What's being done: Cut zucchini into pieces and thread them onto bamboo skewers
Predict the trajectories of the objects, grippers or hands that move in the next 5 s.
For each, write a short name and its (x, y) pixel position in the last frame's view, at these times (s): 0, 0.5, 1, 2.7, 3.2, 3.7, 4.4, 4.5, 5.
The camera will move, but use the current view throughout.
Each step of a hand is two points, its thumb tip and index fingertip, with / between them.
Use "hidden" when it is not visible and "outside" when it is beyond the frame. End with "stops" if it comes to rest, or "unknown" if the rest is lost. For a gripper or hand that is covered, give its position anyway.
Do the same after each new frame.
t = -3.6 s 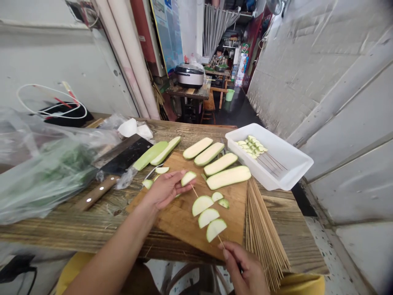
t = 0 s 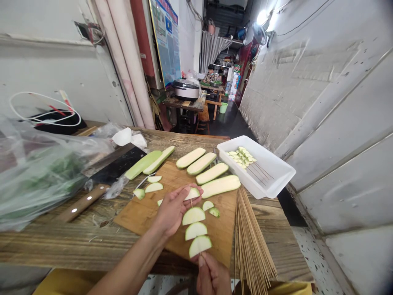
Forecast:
bamboo skewer with zucchini slices: (196, 230) (196, 231) (196, 232) (204, 233) (250, 157) (244, 162) hidden hidden hidden
half-moon zucchini slice: (192, 193) (194, 196) (195, 197) (192, 205) (238, 148) hidden hidden hidden hidden
left hand: (193, 188)/(198, 188) (196, 190)/(199, 190) (197, 192)/(200, 192) (194, 202)/(197, 195) unknown
right hand: (200, 257)/(189, 272) (199, 258)/(189, 269) (199, 258)/(189, 271) (213, 252)/(207, 261) (250, 167)/(251, 163) (259, 183)/(259, 187) (260, 220)/(260, 228) (263, 222)/(264, 228) (244, 256)/(242, 250)

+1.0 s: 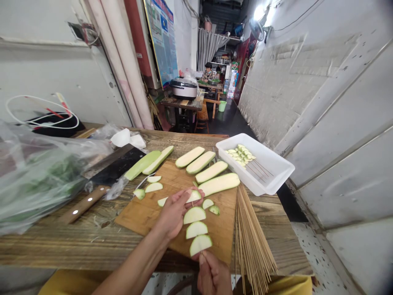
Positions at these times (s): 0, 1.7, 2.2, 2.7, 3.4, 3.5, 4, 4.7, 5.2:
bamboo skewer with zucchini slices: (196, 229) (204, 230) (249, 155) (243, 159) hidden hidden hidden hidden hidden
half-moon zucchini slice: (194, 196) (192, 203) (237, 146) hidden hidden hidden hidden hidden hidden
half-moon zucchini slice: (162, 202) (162, 202) (162, 202) (162, 202) (162, 202) (162, 202) (167, 201) (169, 196) (182, 199)
bamboo skewer: hidden hidden hidden hidden hidden hidden (239, 247) (189, 231) (197, 233)
left hand: (196, 190)/(199, 191) (193, 200)/(197, 193) unknown
right hand: (200, 255)/(190, 267) (213, 249)/(208, 258) (249, 164)/(250, 160) (258, 180)/(258, 184) (259, 217)/(260, 224) (263, 218)/(264, 224) (244, 252)/(242, 246) (207, 261)/(201, 263) (210, 261)/(200, 246)

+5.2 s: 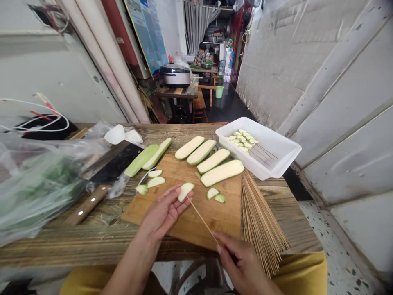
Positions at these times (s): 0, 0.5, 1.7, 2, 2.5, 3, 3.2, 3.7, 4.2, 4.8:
half-moon zucchini slice: (185, 191) (184, 191) (187, 193) (187, 193) (188, 185) (188, 185) (189, 186) (193, 187) (194, 189) (187, 192)
bamboo skewer: (204, 223) (203, 219) (205, 222) (204, 223) (202, 214) (202, 212) (203, 212) (204, 212) (205, 216) (203, 218)
left hand: (181, 191)/(182, 185) (182, 192)/(183, 185) (185, 191)/(186, 185) (188, 189)/(188, 184) (186, 182)/(186, 179) (185, 182)/(187, 179) (186, 183)/(187, 180) (189, 184)/(191, 182) (191, 187)/(192, 184) (187, 179)/(197, 179)
right hand: (219, 249)/(208, 236) (221, 250)/(208, 235) (224, 255)/(211, 239) (222, 252)/(210, 237) (213, 236)/(201, 224) (213, 235)/(202, 222) (213, 234)/(202, 221) (214, 234)/(204, 221) (215, 241)/(204, 224) (213, 241)/(201, 230)

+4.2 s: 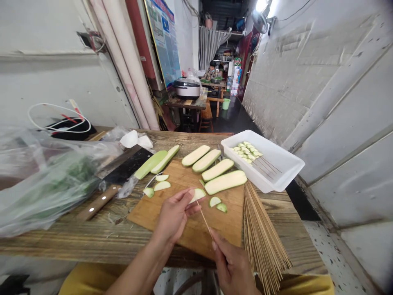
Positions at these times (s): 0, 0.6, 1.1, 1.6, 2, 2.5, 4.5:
half-moon zucchini slice: (198, 195) (191, 199) (189, 200) (189, 202) (194, 195) (191, 200) (157, 229)
left hand: (195, 193)/(196, 190) (192, 185)/(202, 186) (189, 186)/(201, 190) (187, 188)/(200, 193) (187, 186)/(200, 188) (191, 191)/(198, 191) (166, 224)/(171, 225)
right hand: (215, 249)/(206, 231) (213, 249)/(202, 237) (212, 250)/(202, 234) (212, 252)/(200, 238) (213, 247)/(203, 231) (211, 251)/(202, 234) unknown

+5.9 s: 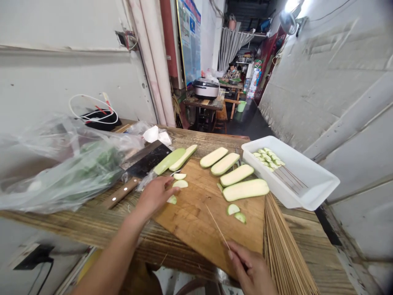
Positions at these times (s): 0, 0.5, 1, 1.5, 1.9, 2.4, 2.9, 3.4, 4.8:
bamboo skewer: (219, 229) (218, 231) (225, 227) (223, 233) (223, 233) (228, 233) stops
half-moon zucchini slice: (181, 184) (191, 187) (203, 194) (208, 198) (210, 200) (212, 197) (213, 200) (214, 200) (217, 202)
left hand: (177, 190)/(176, 184) (183, 188)/(187, 187) (201, 195)/(203, 195) (204, 199)/(210, 198) (209, 198)/(212, 195) (213, 192)/(214, 192) (212, 195)/(215, 195) (214, 194)/(216, 196) (219, 195)/(218, 196)
right hand: (229, 254)/(220, 247) (230, 255)/(220, 254) (238, 259)/(228, 247) (238, 267)/(225, 255) (239, 268)/(225, 254) (242, 269)/(229, 254) (244, 274)/(229, 257) stops

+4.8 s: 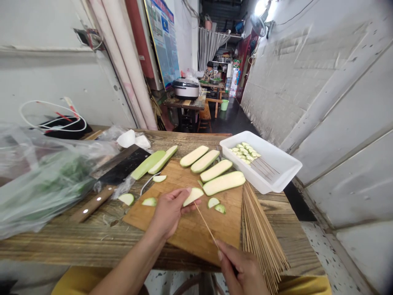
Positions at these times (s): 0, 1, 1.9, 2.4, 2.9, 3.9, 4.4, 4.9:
bamboo skewer: (206, 225) (205, 223) (204, 222) (204, 224) (204, 223) (203, 223) (217, 207) (215, 217)
half-moon zucchini slice: (193, 196) (195, 194) (197, 195) (198, 196) (199, 197) (203, 210) (222, 216) (220, 225)
left hand: (194, 189)/(195, 191) (193, 187)/(197, 186) (196, 189)/(201, 187) (197, 190)/(203, 188) (198, 190)/(204, 189) (203, 204)/(209, 204) (175, 189)/(178, 180) (159, 183)/(166, 175)
right hand: (220, 257)/(207, 243) (214, 247)/(202, 237) (210, 243)/(200, 236) (209, 240)/(198, 234) (209, 240)/(197, 234) (208, 237)/(202, 248) (222, 230)/(215, 235) (223, 239)/(214, 243)

